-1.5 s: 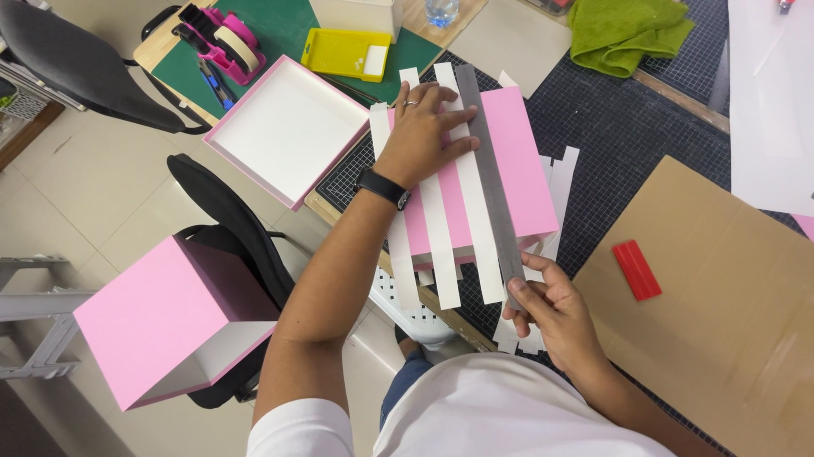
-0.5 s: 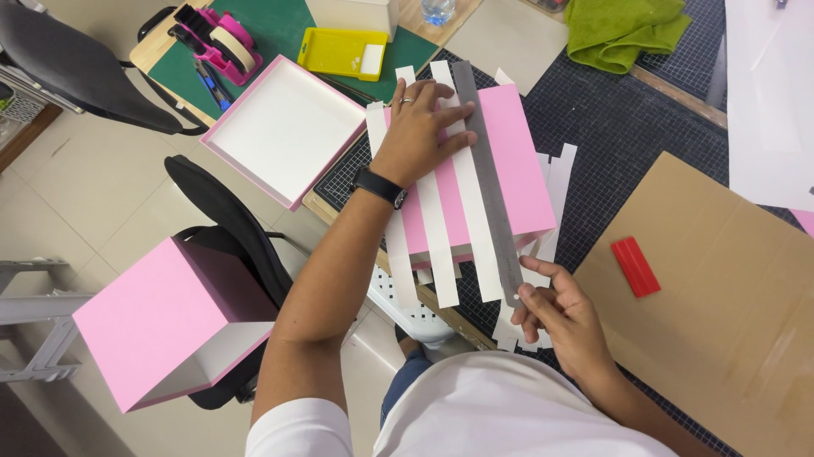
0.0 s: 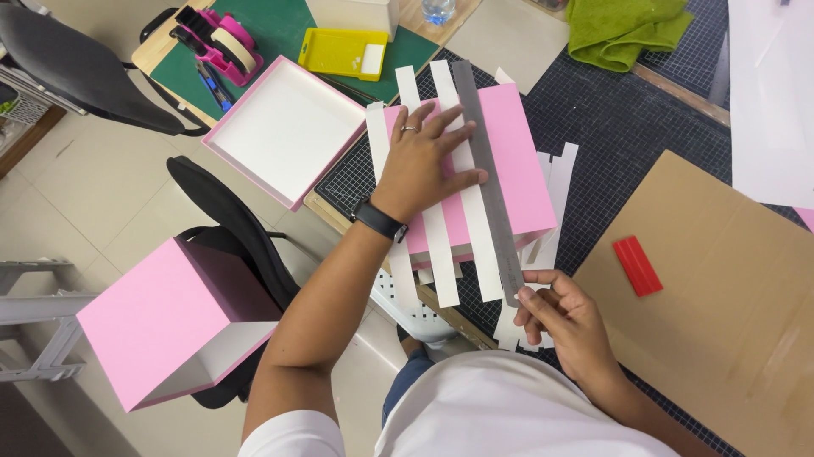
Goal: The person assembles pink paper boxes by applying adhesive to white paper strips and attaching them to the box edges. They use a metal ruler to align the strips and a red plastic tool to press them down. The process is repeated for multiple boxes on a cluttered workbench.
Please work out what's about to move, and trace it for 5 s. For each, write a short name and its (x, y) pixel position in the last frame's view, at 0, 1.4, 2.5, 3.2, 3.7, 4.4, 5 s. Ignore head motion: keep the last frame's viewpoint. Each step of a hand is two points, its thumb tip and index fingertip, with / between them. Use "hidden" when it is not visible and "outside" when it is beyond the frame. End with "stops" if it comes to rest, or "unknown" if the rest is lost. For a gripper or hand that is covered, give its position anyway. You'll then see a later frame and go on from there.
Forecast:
left hand: (485, 176)/(475, 127) (486, 181)/(476, 135) (485, 181)/(476, 137) (484, 181)/(475, 135) (474, 168)/(463, 123) (358, 248)/(349, 204) (341, 288)/(336, 231)
right hand: (525, 292)/(520, 281) (525, 293)/(520, 279) (524, 295)/(519, 279) (532, 292)/(522, 276) (584, 257)/(588, 252) (543, 251)/(572, 232) (578, 248)/(597, 232)

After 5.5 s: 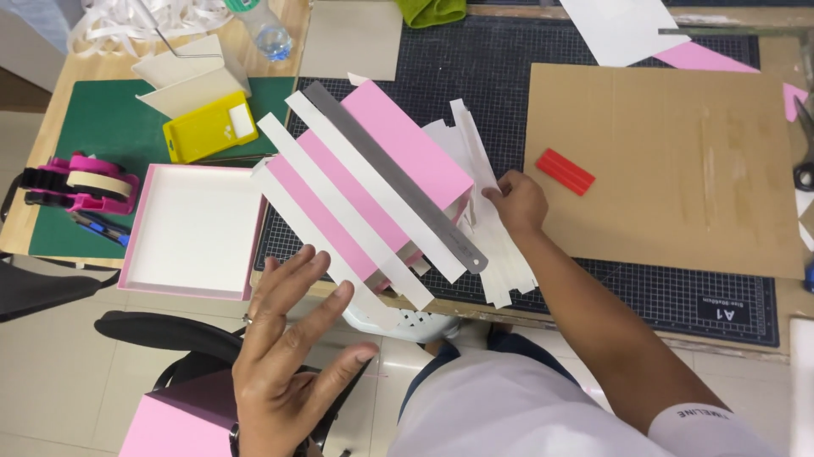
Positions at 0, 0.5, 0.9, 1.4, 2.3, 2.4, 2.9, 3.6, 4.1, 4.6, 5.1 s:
white paper strip: (491, 190) (582, 182) (643, 213) (648, 169) (657, 159) (656, 160) (658, 163) (649, 164) (654, 161) stops
left hand: (374, 347)/(345, 291) (578, 427)/(601, 373) (701, 233)/(645, 192) (664, 150)/(638, 133) (674, 230)/(682, 229) (675, 232)/(684, 230) (685, 239)/(691, 229) (673, 244)/(682, 233) stops
right hand: (483, 189)/(498, 192) (570, 190)/(576, 202) (644, 230)/(647, 233) (683, 254)/(671, 260) (680, 237)/(676, 255) (726, 244)/(724, 249) outside outside outside outside outside

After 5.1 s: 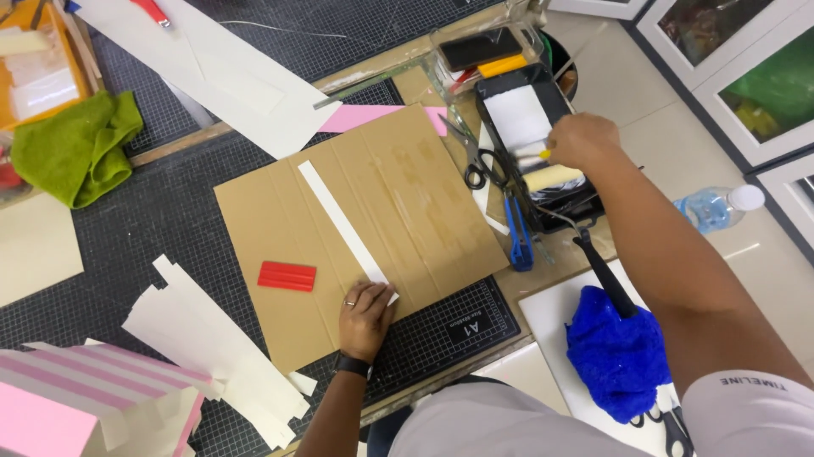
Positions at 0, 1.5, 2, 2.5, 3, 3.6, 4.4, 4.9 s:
white paper strip: (348, 232) (351, 234) (350, 234) (348, 233) (342, 240) (362, 233) (360, 231) (332, 241)
small glue roller with yellow handle: (551, 155) (376, 295) (348, 251) (323, 204) (323, 205) (339, 230) (389, 306) (383, 307)
left hand: (394, 300)/(392, 288) (391, 303)/(388, 292) (390, 303)/(387, 292) (388, 303)/(387, 293) (297, 235)/(299, 224) (308, 178)/(313, 189) (310, 177)/(313, 193) (354, 288)/(348, 277)
right hand: (547, 152)/(549, 145) (388, 303)/(387, 291) (359, 256)/(360, 245) (335, 212)/(332, 201) (334, 215)/(331, 203) (360, 237)/(358, 236) (408, 319)/(403, 299) (400, 315)/(399, 303)

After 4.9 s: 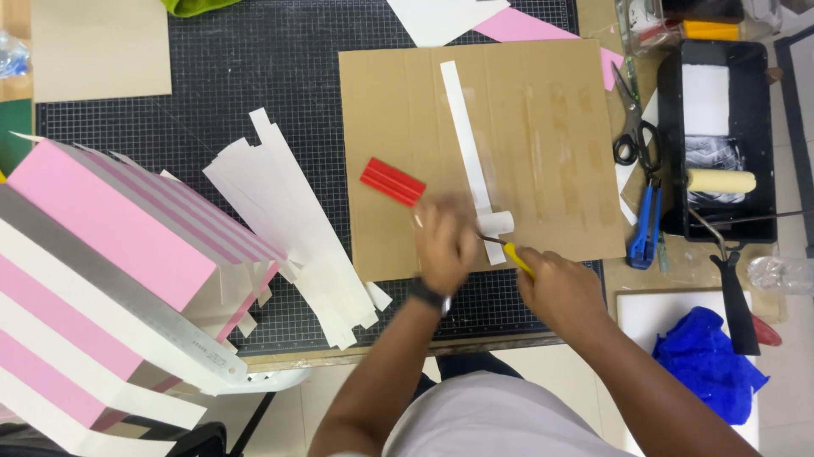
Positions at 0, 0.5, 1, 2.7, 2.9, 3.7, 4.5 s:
white paper strip: (472, 163) (473, 166) (477, 167) (299, 106) (275, 126) (109, 208) (141, 226)
small glue roller with yellow handle: (515, 255) (512, 244) (740, 194) hidden hidden hidden hidden
left hand: (474, 222)/(473, 208) (499, 270)/(495, 251) (502, 263)/(496, 247) unknown
right hand: (522, 269)/(520, 256) (522, 255)/(518, 239) (729, 206)/(748, 188) (425, 255)/(406, 249) (405, 254)/(396, 254) (255, 316)/(275, 330) (250, 319)/(265, 332)

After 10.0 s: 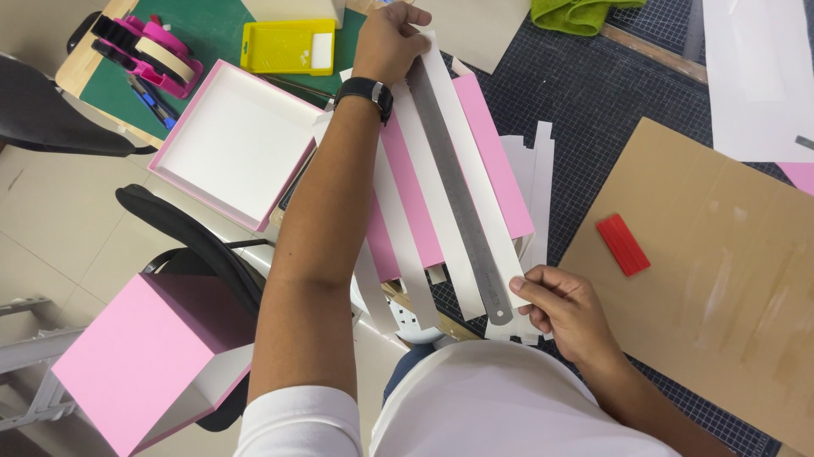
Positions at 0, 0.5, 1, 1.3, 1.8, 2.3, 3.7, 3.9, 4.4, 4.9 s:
left hand: (424, 43)/(428, 22) (423, 43)/(427, 21) (422, 45)/(428, 22) (423, 43)/(429, 20) (425, 41)/(428, 20) (425, 41)/(429, 20) (456, 169)/(479, 171) (454, 192)/(474, 196) (418, 185)/(440, 192) (383, 199)/(417, 203)
right hand: (514, 281)/(525, 303) (514, 283)/(524, 302) (515, 283)/(522, 300) (514, 282)/(524, 302) (513, 283)/(525, 301) (514, 282)/(525, 302) (517, 284)/(514, 294) (516, 283)/(513, 292) (522, 277)/(516, 284) (502, 306)/(504, 309)

